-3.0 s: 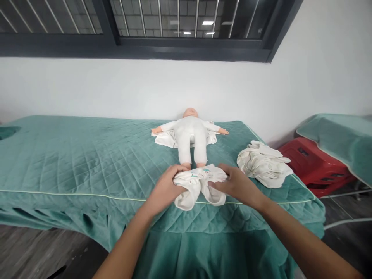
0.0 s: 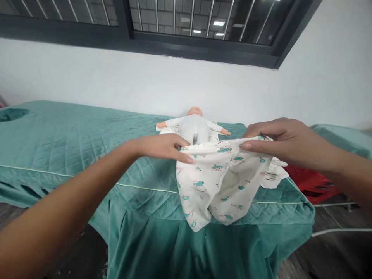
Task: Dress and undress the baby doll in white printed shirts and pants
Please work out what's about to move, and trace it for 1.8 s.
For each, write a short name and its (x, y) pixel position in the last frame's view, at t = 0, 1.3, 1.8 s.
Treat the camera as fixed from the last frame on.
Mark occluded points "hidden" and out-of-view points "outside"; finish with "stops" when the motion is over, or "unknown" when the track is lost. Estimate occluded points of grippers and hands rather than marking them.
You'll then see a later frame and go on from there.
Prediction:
white printed baby pants: (218, 174) (182, 115) (160, 130)

